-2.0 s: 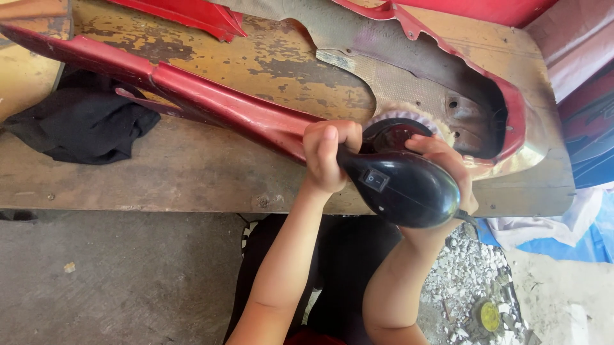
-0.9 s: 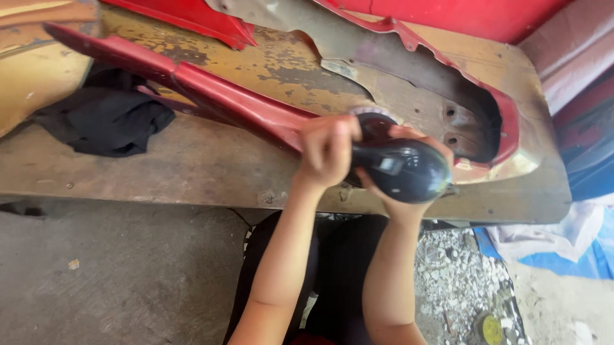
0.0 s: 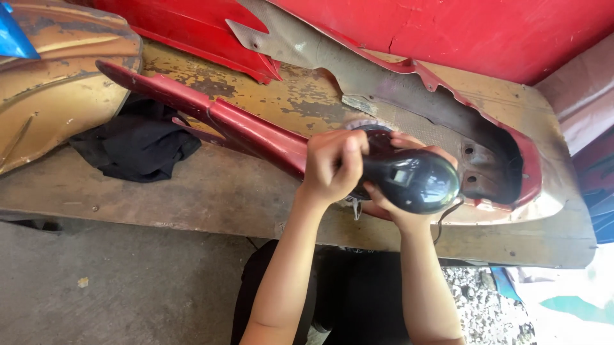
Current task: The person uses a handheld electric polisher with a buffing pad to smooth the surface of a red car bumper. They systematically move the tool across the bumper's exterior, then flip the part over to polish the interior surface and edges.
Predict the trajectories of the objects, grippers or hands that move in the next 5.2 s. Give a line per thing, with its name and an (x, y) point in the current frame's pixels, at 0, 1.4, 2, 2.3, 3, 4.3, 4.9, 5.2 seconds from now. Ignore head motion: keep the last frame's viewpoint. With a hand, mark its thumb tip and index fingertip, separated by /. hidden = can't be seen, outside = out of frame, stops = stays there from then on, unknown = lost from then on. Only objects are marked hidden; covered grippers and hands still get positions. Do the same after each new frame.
black electric polisher with wool buffing pad: (398, 172) (388, 168) (368, 160) (374, 173) (359, 162) (312, 154) (309, 168) (293, 146)
left hand: (362, 141)/(360, 157) (348, 147)/(345, 164) (323, 145)/(325, 161) (327, 157)/(329, 173) (305, 147)/(313, 163) (221, 137)/(260, 148) (213, 155)/(254, 166) (203, 139)/(245, 153)
right hand: (370, 187)/(431, 152) (359, 183)/(419, 146) (346, 176)/(397, 142) (345, 194)/(399, 155) (337, 183)/(390, 140) (307, 162)/(334, 124) (298, 175)/(324, 136) (290, 150)/(317, 118)

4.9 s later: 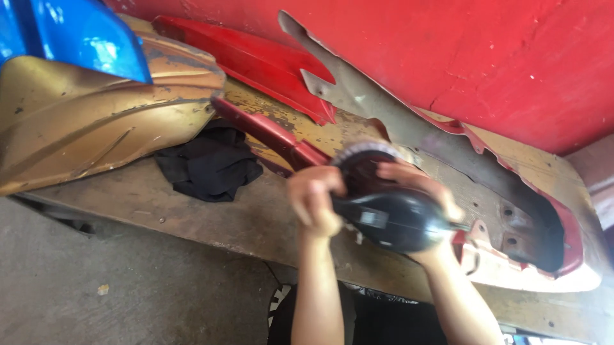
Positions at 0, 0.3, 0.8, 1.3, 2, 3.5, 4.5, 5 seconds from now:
black electric polisher with wool buffing pad: (386, 201) (375, 181) (361, 169) (318, 175) (287, 211) (225, 196) (253, 206) (268, 215)
left hand: (311, 177)/(330, 192) (309, 163)/(327, 179) (298, 156)/(313, 169) (259, 185)/(269, 191) (220, 229)/(233, 228) (151, 208)/(167, 211) (178, 228)/(193, 230) (204, 236)/(212, 238)
right hand: (370, 206)/(403, 177) (363, 184)/(397, 161) (354, 167)/(388, 148) (333, 179)/(341, 173) (283, 226)/(278, 228) (216, 215)/(204, 212) (245, 228)/(240, 228) (261, 236)/(258, 239)

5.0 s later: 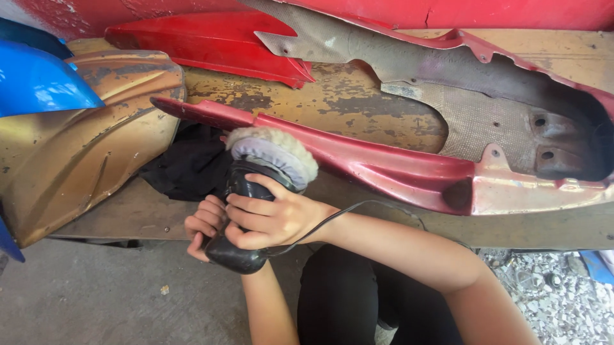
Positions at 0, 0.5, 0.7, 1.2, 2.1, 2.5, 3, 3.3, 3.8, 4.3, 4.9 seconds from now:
black electric polisher with wool buffing pad: (254, 201) (287, 222) (284, 220) (311, 225) (368, 237) (395, 250) (416, 200) (414, 161) (447, 179) (456, 182) (462, 183)
left hand: (201, 235)/(213, 234) (231, 251)/(242, 252) (227, 250)/(237, 250) (247, 257)/(257, 257) (301, 261)/(307, 261) (336, 266)/(336, 267) (365, 184)/(357, 195) (371, 120)/(360, 145) (397, 133)/(384, 157) (398, 141)/(383, 167) (403, 139)/(394, 164)
right hand: (244, 225)/(239, 229) (280, 244)/(274, 247) (280, 244)/(275, 247) (312, 252)/(304, 252) (373, 251)/(377, 248) (397, 259)/(404, 252) (401, 223)/(434, 176) (388, 182)/(437, 130) (405, 196)/(465, 148) (414, 202)/(469, 150) (433, 206)/(483, 152)

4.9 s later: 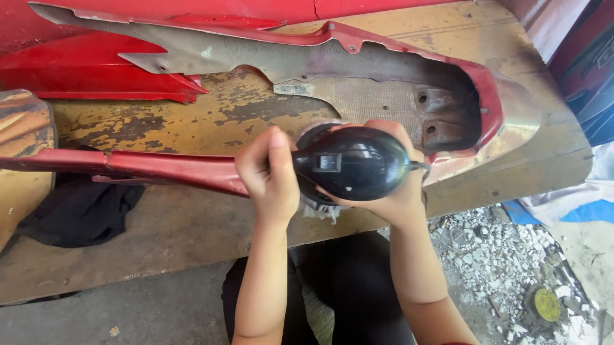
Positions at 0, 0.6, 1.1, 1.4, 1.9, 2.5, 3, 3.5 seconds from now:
black electric polisher with wool buffing pad: (343, 166) (378, 167) (369, 164) (383, 149) (415, 164) (431, 164) (441, 169) (399, 133)
left hand: (274, 135)/(282, 160) (315, 137)/(315, 161) (304, 135)/(309, 158) (331, 140)/(336, 145) (373, 150)/(373, 146) (400, 153)/(388, 144) (420, 164)/(402, 152) (369, 111)/(360, 111)
right hand: (321, 195)/(356, 130) (355, 187)/(398, 137) (343, 190)/(386, 130) (360, 170)/(407, 122) (384, 185)/(438, 133) (394, 183)/(451, 136) (406, 186)/(462, 144) (377, 150)/(422, 104)

